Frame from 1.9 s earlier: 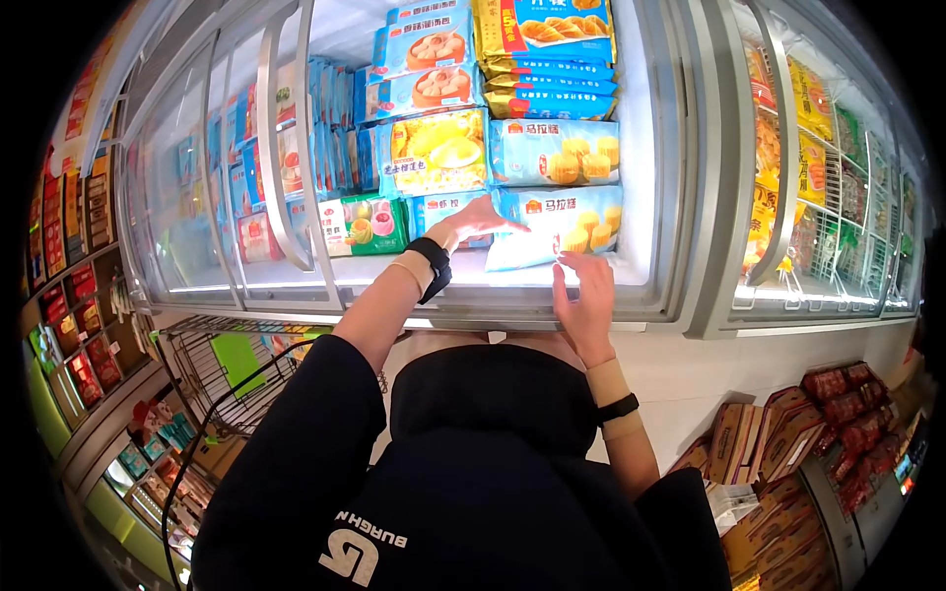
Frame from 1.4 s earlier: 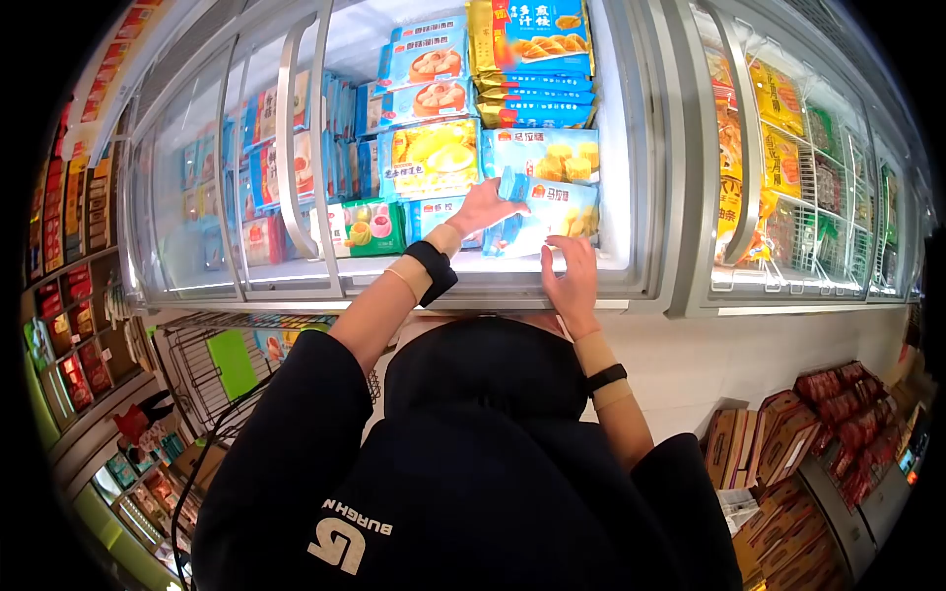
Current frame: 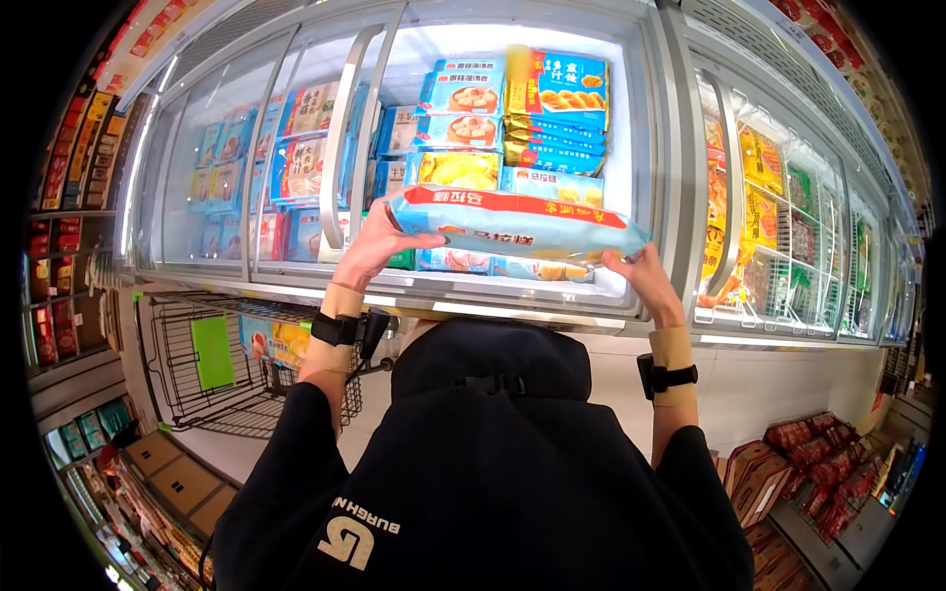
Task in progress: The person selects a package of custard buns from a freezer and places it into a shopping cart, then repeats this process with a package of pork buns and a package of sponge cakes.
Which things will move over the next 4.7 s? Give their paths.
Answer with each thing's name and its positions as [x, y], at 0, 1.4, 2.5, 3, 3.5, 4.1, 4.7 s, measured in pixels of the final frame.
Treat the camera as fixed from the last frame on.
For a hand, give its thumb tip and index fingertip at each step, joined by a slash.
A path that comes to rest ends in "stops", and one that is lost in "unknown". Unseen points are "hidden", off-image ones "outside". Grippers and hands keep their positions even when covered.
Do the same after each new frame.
light blue sponge cake package: [514, 225] [498, 237] [521, 238] [518, 241] [530, 239] [522, 240] [514, 243]
left hand: [440, 245]/[438, 200] [451, 187]/[449, 172] [484, 192]/[501, 151] [476, 179]/[455, 156] [460, 199]/[478, 188] [465, 211]/[464, 201] [448, 218]/[431, 196]
right hand: [600, 255]/[605, 235] [606, 257]/[590, 245] [594, 294]/[581, 275] [618, 251]/[604, 248] [625, 232]/[607, 233] [615, 221]/[603, 225] [611, 233]/[604, 227]

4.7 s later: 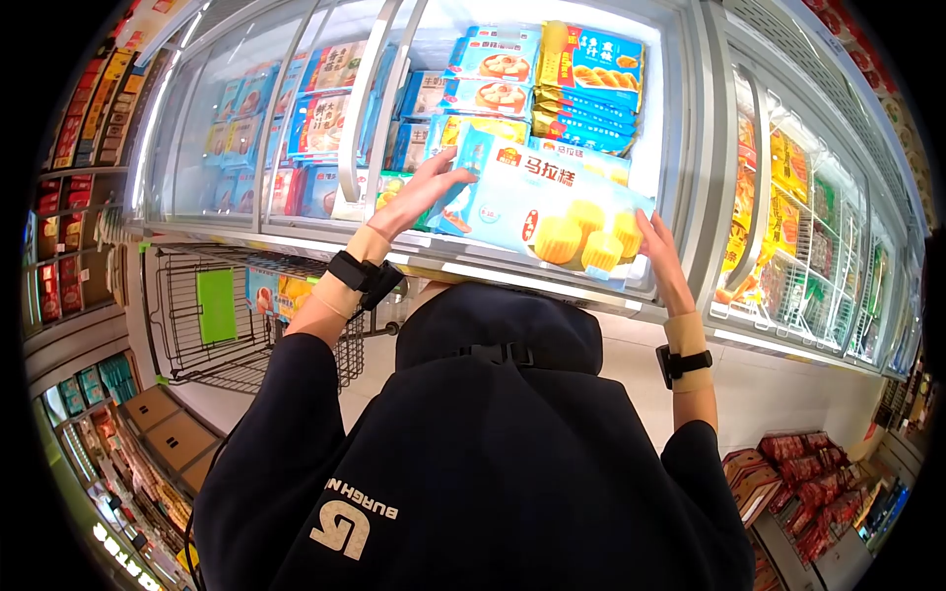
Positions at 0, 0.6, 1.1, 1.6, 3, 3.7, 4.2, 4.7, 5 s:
light blue sponge cake package: [541, 207] [526, 214] [488, 225] [513, 222] [356, 400] [345, 480] [254, 426] [256, 349] [273, 344]
left hand: [473, 176]/[456, 154] [465, 167]/[469, 169] [453, 178]/[466, 176] [438, 198]/[439, 183] [299, 386]/[314, 372] [305, 470]/[314, 461] [223, 420]/[229, 408] [231, 345]/[238, 334] [253, 338]/[257, 333]
right hand: [639, 211]/[631, 205] [673, 193]/[626, 197] [621, 212]/[580, 188] [597, 234]/[607, 210] [429, 431]/[447, 410] [397, 501]/[405, 490] [287, 437]/[298, 418] [270, 352]/[293, 343] [281, 340]/[300, 340]

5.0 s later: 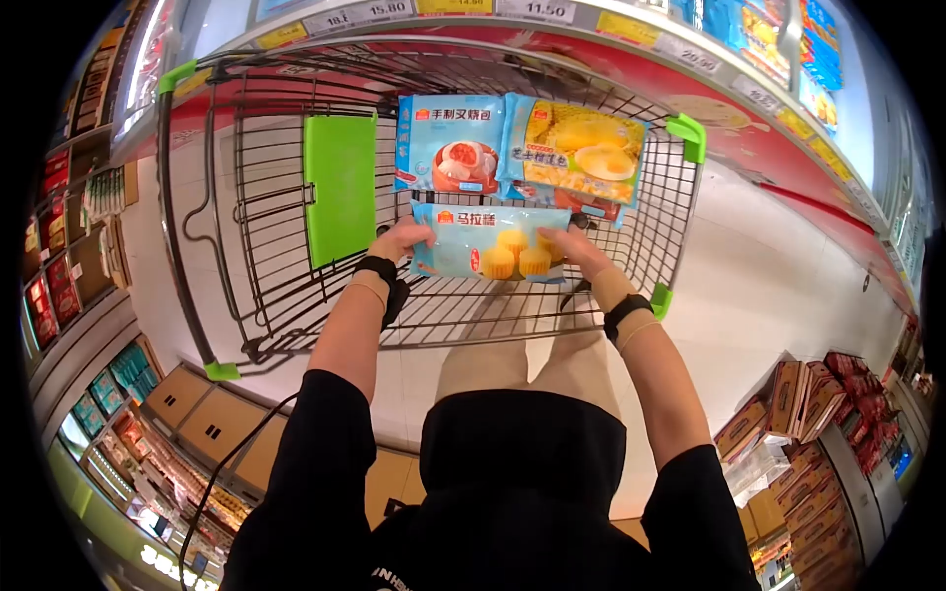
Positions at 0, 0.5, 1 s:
light blue sponge cake package: [489, 242] [474, 228] [475, 228]
left hand: [430, 239]/[430, 231] [429, 220]/[427, 221] [436, 208]/[424, 217]
right hand: [539, 228]/[549, 229] [512, 217]/[530, 220] [523, 224]/[549, 224]

